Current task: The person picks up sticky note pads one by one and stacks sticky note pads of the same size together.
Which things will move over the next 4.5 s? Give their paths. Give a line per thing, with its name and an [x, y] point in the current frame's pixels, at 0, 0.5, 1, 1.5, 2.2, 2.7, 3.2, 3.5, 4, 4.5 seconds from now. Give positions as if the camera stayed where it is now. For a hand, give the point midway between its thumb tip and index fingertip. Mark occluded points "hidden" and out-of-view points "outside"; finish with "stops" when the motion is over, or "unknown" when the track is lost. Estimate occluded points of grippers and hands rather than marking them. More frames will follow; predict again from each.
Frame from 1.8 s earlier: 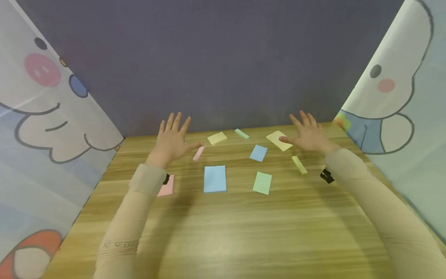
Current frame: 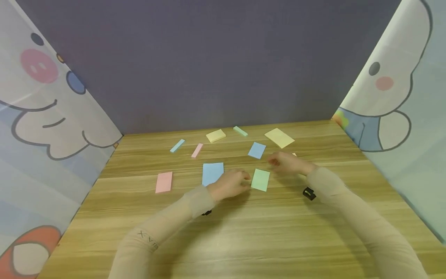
green sticky note pad: [261, 180] [260, 179] [260, 180] [260, 179] [255, 179] [257, 179] [257, 178] [256, 179] [253, 178] [251, 176]
right hand: [274, 170] [267, 176] [266, 176] [266, 176] [264, 181] [267, 180] [265, 179] [265, 179] [263, 181] [260, 181]

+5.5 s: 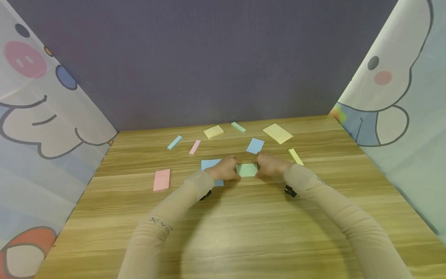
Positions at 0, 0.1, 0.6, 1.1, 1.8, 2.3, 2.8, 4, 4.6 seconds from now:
right hand: [255, 174] [255, 174] [255, 174] [254, 171] [260, 151] [261, 150] [259, 145] [252, 154] [255, 152]

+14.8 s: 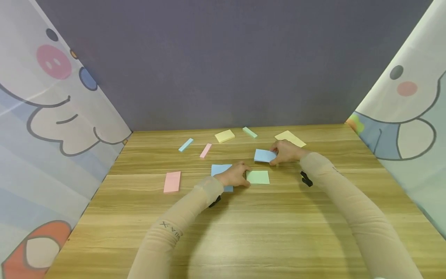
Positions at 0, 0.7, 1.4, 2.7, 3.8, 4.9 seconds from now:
small blue sticky note pad: [266, 156] [265, 159] [264, 161] [264, 170] [262, 175] [258, 176]
right hand: [271, 158] [270, 161] [271, 164] [271, 174] [268, 178] [264, 179]

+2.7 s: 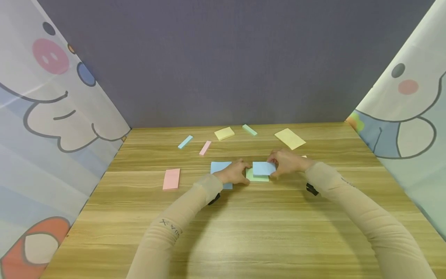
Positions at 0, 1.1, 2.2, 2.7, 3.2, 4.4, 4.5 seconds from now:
small blue sticky note pad: [264, 168] [262, 173] [258, 174] stops
right hand: [271, 172] [267, 176] [263, 177] stops

